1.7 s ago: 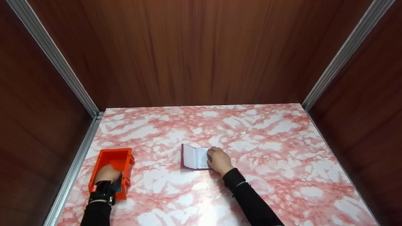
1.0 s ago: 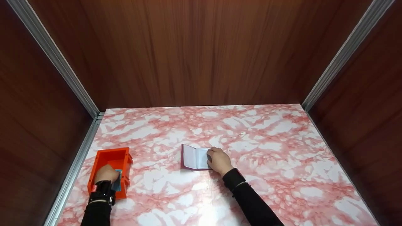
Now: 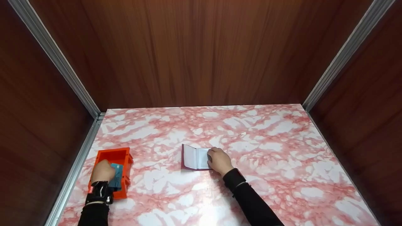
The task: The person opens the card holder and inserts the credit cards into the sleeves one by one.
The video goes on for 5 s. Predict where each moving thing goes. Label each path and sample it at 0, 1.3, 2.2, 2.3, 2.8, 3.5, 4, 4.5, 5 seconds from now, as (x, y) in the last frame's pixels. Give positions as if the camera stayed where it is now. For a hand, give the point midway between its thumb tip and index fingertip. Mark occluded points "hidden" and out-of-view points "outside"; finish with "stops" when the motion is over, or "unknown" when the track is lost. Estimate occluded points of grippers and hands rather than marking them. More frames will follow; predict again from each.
red card holder with clear sleeves: (197, 158) (197, 158) (197, 158) (197, 158) (197, 159) (198, 167) (198, 167) (198, 167) (197, 159)
teal credit card: (116, 172) (115, 154) (151, 150) (154, 151) (172, 152) (194, 155) (199, 156) (200, 154) (205, 152)
left hand: (113, 168) (112, 146) (150, 142) (153, 142) (172, 143) (193, 147) (196, 148) (196, 146) (189, 148)
right hand: (211, 156) (211, 156) (210, 154) (210, 153) (206, 147) (204, 147) (207, 150) (208, 147) (213, 145)

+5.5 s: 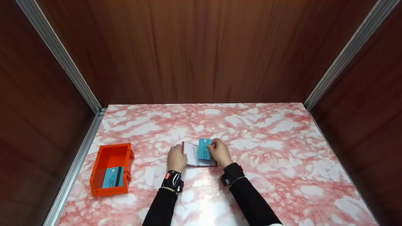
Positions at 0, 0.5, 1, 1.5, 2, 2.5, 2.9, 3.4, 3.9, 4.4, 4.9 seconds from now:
teal credit card: (204, 149) (202, 149) (201, 150) (200, 153) (199, 155) (197, 155) (196, 154) (193, 154) stops
right hand: (212, 144) (209, 143) (209, 144) (208, 148) (207, 149) (205, 150) (205, 151) (202, 149) stops

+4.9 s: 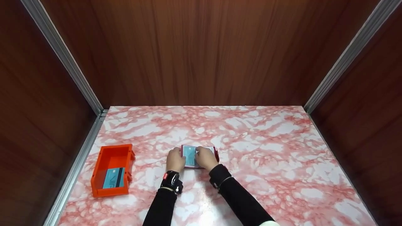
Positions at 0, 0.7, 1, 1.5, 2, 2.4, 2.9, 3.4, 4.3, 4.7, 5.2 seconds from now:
right hand: (200, 150) (205, 146) (208, 146) (211, 146) (212, 148) (212, 148) (210, 150) (203, 153) (196, 156) stops

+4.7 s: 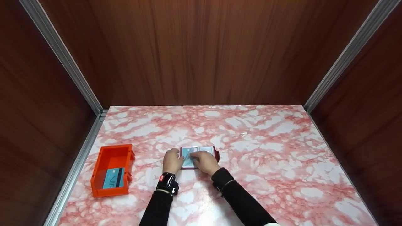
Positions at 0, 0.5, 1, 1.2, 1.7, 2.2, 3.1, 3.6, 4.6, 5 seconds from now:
left hand: (184, 153) (186, 158) (186, 157) (185, 158) (185, 158) (185, 158) (185, 156) (174, 149) (126, 146) (119, 158)
right hand: (195, 156) (196, 156) (197, 151) (201, 149) (208, 148) (212, 149) (213, 152) stops

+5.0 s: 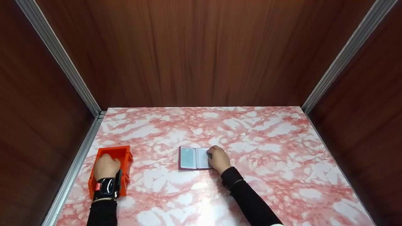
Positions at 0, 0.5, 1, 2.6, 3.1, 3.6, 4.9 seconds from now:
teal credit card with black stripe: hidden hidden hidden (119, 178) hidden hidden (112, 162)
left hand: (117, 160) (118, 166) (121, 169) (121, 166) unknown

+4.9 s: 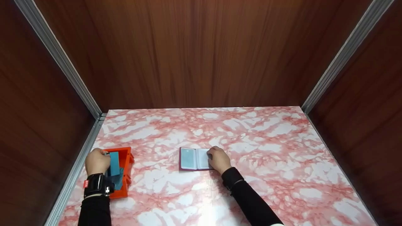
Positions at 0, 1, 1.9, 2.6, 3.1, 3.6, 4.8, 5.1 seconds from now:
teal credit card with black stripe: (113, 164) (132, 145) (164, 149) (184, 151) (191, 153) (193, 153) (203, 153) (203, 155)
left hand: (111, 154) (128, 134) (162, 137) (183, 140) (190, 141) (190, 140) (183, 154) (184, 156)
right hand: (212, 154) (212, 154) (211, 151) (200, 145) (198, 148) (200, 148) (209, 148) (209, 149)

